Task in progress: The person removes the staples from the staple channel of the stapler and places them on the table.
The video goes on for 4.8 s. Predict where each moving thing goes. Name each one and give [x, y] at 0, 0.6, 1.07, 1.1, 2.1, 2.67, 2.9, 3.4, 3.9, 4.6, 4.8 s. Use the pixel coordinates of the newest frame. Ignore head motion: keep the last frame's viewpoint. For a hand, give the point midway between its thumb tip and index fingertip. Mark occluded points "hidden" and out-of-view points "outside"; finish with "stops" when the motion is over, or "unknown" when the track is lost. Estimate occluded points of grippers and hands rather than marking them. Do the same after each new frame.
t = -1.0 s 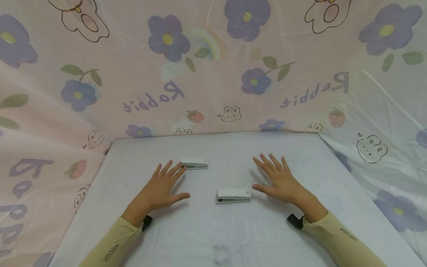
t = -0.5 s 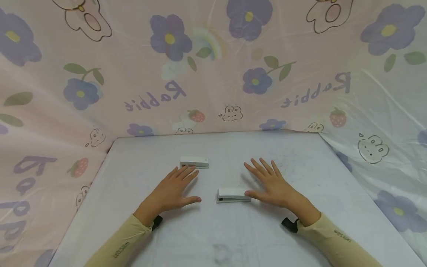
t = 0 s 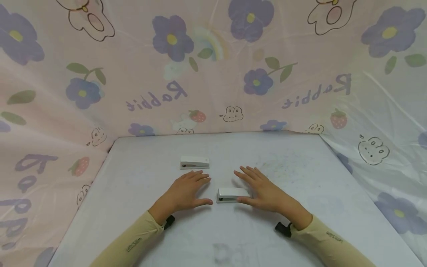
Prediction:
left hand: [213, 193] [219, 199] stops
right hand: [238, 187] [231, 194] [227, 196] [227, 196] [233, 190] [244, 187] [250, 187] [258, 186] [269, 189] [254, 189] [243, 194]

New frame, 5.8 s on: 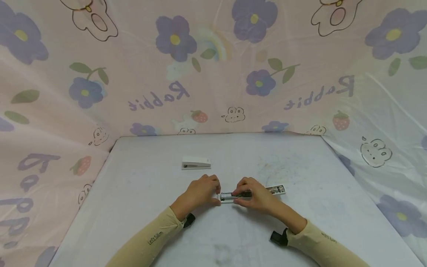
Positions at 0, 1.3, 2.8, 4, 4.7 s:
white stapler: [240, 196] [239, 196] [241, 196] [232, 204] [232, 204]
silver strip of staples: hidden [230, 193] [235, 212] stops
left hand: [220, 202] [220, 202] [220, 202] [206, 182] [184, 163]
right hand: [235, 201] [235, 195] [242, 215] [229, 189] [206, 165]

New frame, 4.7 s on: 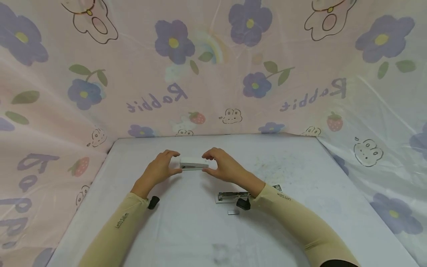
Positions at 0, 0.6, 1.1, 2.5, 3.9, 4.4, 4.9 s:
right hand: [204, 166] [191, 162] [189, 162] [188, 162] [205, 155] [210, 153] [219, 156]

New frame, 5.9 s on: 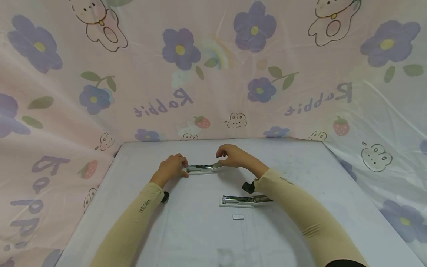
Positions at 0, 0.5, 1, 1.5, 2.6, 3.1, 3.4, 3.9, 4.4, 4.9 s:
silver strip of staples: hidden hidden hidden hidden [192, 167] [193, 167] [192, 166] [193, 167] [194, 168] [198, 175]
right hand: [220, 161] [202, 165] [197, 170] [198, 171] [196, 167] [195, 166] [194, 166] [196, 166] [199, 167] [202, 175]

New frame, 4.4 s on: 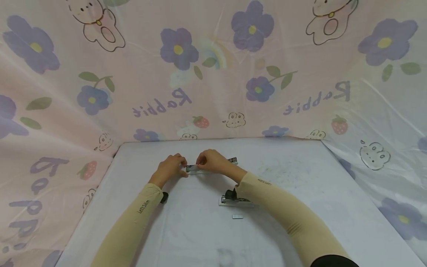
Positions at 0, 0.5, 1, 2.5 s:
silver strip of staples: [193, 168] [197, 175] [197, 178] [199, 181]
right hand: [199, 167] [201, 175] [201, 178] [204, 183]

